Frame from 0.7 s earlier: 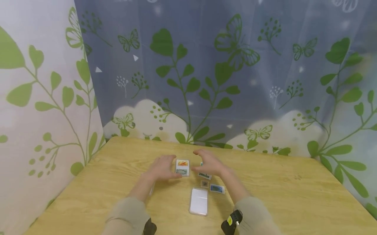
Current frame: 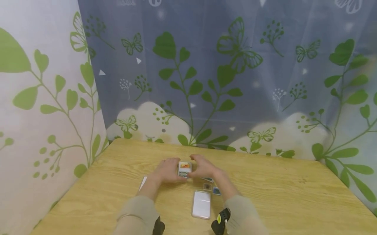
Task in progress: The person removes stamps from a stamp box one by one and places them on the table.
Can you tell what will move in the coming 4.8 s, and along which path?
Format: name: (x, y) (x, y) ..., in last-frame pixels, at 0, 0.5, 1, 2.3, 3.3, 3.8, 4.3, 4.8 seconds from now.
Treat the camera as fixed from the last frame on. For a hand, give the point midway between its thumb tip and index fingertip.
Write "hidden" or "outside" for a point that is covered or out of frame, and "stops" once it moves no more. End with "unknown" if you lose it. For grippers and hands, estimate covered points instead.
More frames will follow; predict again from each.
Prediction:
clear plastic box lid: (185, 170) (185, 170) (186, 170) (185, 170) (186, 170) (186, 169) (189, 170) (206, 166)
right hand: (189, 163) (188, 166) (187, 167) (185, 167) (186, 167) (186, 166) (193, 163) (203, 160)

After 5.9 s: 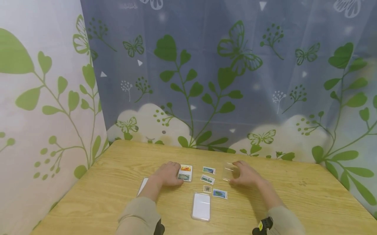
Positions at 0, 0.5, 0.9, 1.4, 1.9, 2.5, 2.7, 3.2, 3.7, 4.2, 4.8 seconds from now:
right hand: (229, 168) (230, 171) (231, 166) (228, 162) (219, 160) (206, 156) (203, 156) (195, 157) (191, 158) (191, 161) (189, 164)

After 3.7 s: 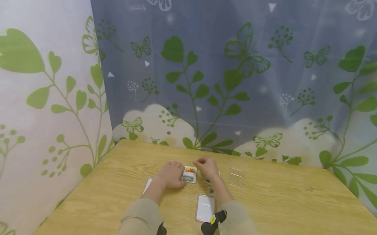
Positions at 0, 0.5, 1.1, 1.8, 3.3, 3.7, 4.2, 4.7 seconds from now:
orange and yellow stamp: (190, 170) (190, 170) (190, 170) (190, 170) (192, 168) (193, 167) (194, 164) (209, 161)
right hand: (196, 159) (196, 162) (194, 165) (194, 165) (196, 164) (197, 162) (199, 160) (213, 157)

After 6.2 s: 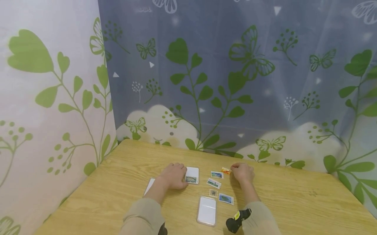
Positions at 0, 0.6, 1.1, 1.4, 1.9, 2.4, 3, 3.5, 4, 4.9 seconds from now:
right hand: (230, 164) (232, 161) (227, 159) (221, 159) (208, 161) (201, 165) (199, 174) stops

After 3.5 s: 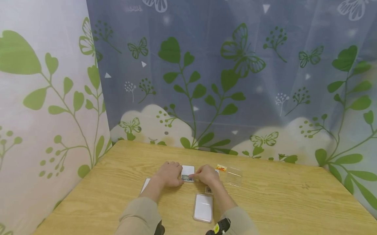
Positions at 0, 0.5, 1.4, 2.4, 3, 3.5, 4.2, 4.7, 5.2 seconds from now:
gray-green stamp: (187, 178) (187, 178) (188, 177) (188, 177) (189, 177) (191, 176) (205, 172) (217, 173) (226, 181)
right hand: (192, 175) (193, 175) (194, 174) (194, 174) (195, 173) (197, 171) (211, 168) (222, 170) (231, 176)

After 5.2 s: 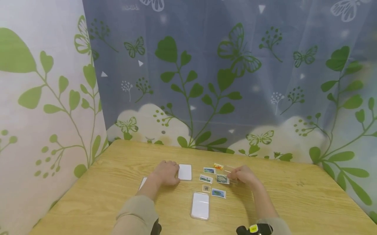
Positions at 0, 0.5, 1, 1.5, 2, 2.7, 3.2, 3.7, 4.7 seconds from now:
right hand: (228, 175) (228, 178) (228, 179) (227, 180) (232, 174) (231, 166) (227, 170) (225, 172) (219, 164)

